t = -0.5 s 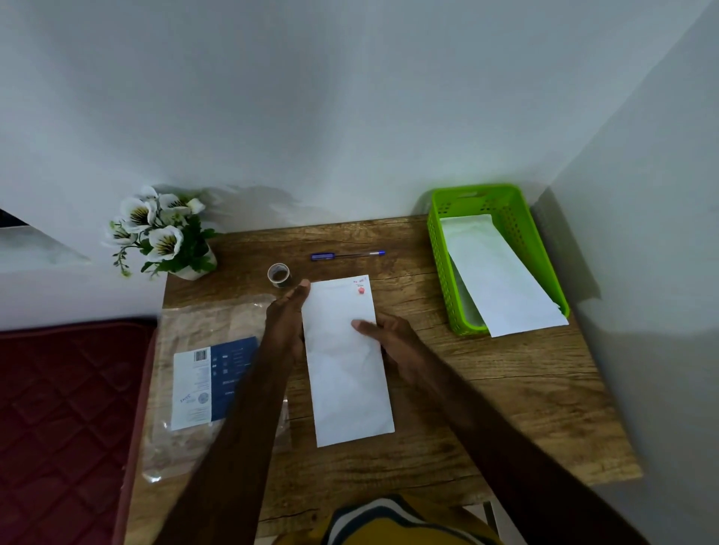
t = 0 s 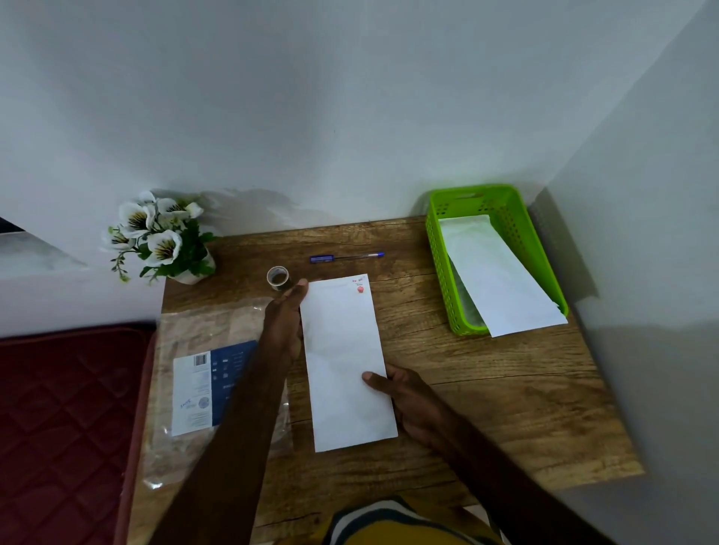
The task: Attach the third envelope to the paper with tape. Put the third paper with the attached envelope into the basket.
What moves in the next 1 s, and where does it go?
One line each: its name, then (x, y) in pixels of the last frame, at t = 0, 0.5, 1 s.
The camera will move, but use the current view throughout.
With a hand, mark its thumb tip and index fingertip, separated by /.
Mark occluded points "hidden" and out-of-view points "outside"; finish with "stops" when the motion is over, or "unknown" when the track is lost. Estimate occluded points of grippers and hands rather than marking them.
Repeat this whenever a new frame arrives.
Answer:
white paper with attached stamped envelope: (347, 362) (393, 309) (493, 229)
right hand: (363, 374)/(354, 368) (415, 322)/(409, 330) (514, 263)/(518, 245)

